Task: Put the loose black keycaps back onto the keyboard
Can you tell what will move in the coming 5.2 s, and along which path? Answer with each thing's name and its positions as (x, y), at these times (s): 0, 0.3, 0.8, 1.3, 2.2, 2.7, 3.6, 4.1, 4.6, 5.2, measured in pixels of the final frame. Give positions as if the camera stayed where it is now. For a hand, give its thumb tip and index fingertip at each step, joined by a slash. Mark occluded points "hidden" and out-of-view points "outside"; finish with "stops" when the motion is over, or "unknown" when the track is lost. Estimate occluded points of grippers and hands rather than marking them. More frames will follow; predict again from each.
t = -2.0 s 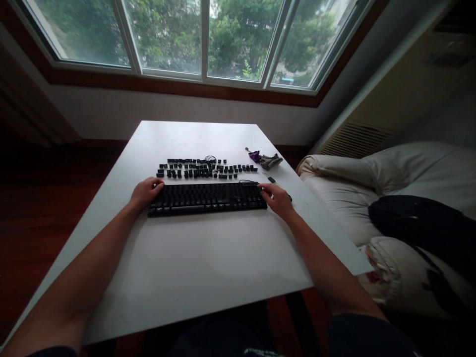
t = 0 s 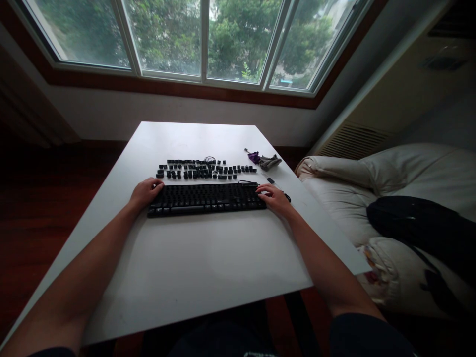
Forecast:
black keycap: (234, 177) (234, 177) (234, 177) (234, 177) (234, 175) (251, 189) (249, 189) (252, 186) (249, 190) hidden
right hand: (260, 195)/(257, 193) (260, 196)/(257, 194) (268, 180)/(268, 190) (250, 181)/(255, 191) (237, 178)/(236, 175) (254, 195)/(252, 193) (254, 197)/(252, 197) (252, 189)/(255, 190) (245, 185)/(254, 190) (229, 180)/(227, 176)

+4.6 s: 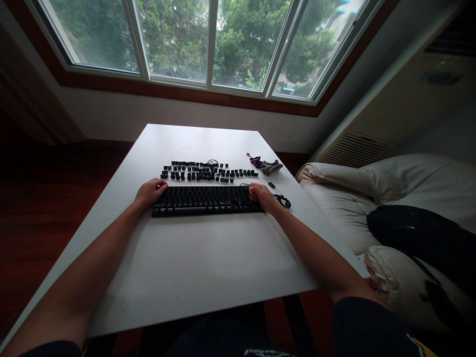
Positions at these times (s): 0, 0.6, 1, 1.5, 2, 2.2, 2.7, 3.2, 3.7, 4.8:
black keycap: (231, 179) (231, 180) (232, 180) (247, 193) (246, 194) (248, 194) (249, 192) (250, 185) (245, 190) hidden
right hand: (248, 188)/(256, 193) (232, 183)/(231, 179) (233, 181)/(232, 179) (250, 197)/(248, 195) (250, 200)/(248, 198) (251, 199)/(250, 198) (251, 196)/(249, 195) (249, 189)/(251, 189) (242, 181)/(249, 189) (222, 180)/(220, 177)

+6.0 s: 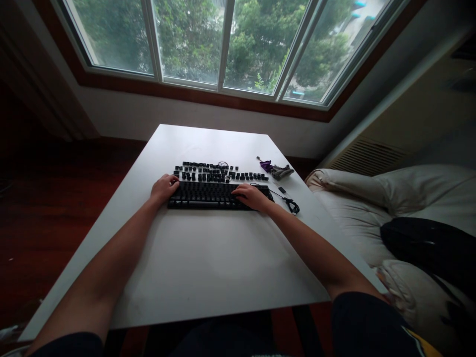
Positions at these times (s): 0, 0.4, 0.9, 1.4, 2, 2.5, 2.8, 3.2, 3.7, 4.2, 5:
black keycap: hidden hidden hidden hidden (227, 176) (225, 176) (226, 177) (228, 176) (228, 192) stops
right hand: (238, 197)/(231, 195) (238, 197)/(234, 194) (240, 179)/(245, 187) (232, 181)/(235, 187) (230, 182)/(227, 179) (228, 180)/(226, 179) (227, 180)/(225, 179) (229, 178)/(228, 176) (230, 195)/(227, 194) (229, 196)/(228, 195) (222, 184)/(231, 191)

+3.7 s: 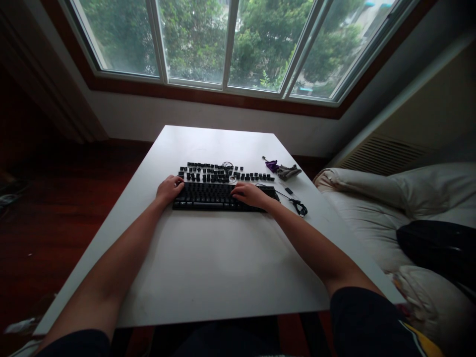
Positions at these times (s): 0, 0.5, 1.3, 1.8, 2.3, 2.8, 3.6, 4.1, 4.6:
black keycap: hidden hidden hidden (229, 177) (227, 178) (230, 183) (231, 186) (232, 193) (232, 193)
right hand: (234, 196)/(231, 196) (234, 198)/(232, 197) (226, 185)/(236, 193) (232, 181)/(228, 178) (231, 181)/(228, 178) (233, 188)/(229, 183) (232, 192)/(230, 187) (233, 196)/(232, 195) (233, 197)/(233, 195)

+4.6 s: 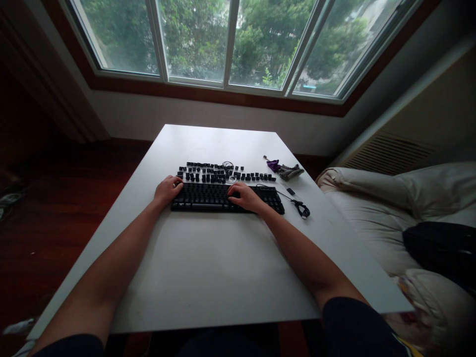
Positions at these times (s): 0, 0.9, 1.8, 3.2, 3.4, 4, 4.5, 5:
black keycap: (230, 194) (233, 181) (194, 219) (203, 204) (203, 201) (205, 201) (206, 200) (228, 184)
right hand: (230, 199)/(230, 197) (232, 181)/(233, 186) (214, 196)/(212, 195) (203, 210)/(201, 205) (205, 208)/(201, 201) (204, 207)/(203, 199) (204, 208)/(204, 200) (230, 188)/(227, 183)

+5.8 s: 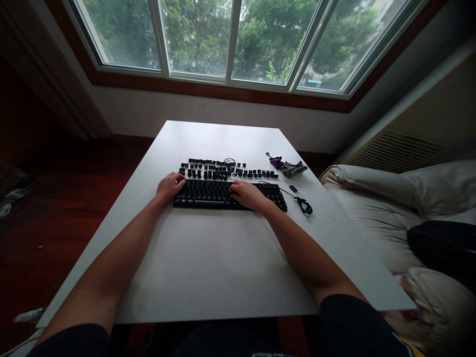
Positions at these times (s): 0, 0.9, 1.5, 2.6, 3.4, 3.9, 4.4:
left hand: (184, 181)/(185, 180) (184, 181)/(185, 180) (185, 181)/(185, 180) (188, 191)/(189, 179) (195, 197)/(194, 180) (196, 196)/(194, 180) (186, 182)/(188, 179)
right hand: (232, 196)/(230, 195) (225, 180)/(232, 189) (235, 193)/(233, 196) (238, 196)/(237, 200) (237, 195)/(236, 198) (237, 195)/(235, 197) (229, 196)/(227, 198)

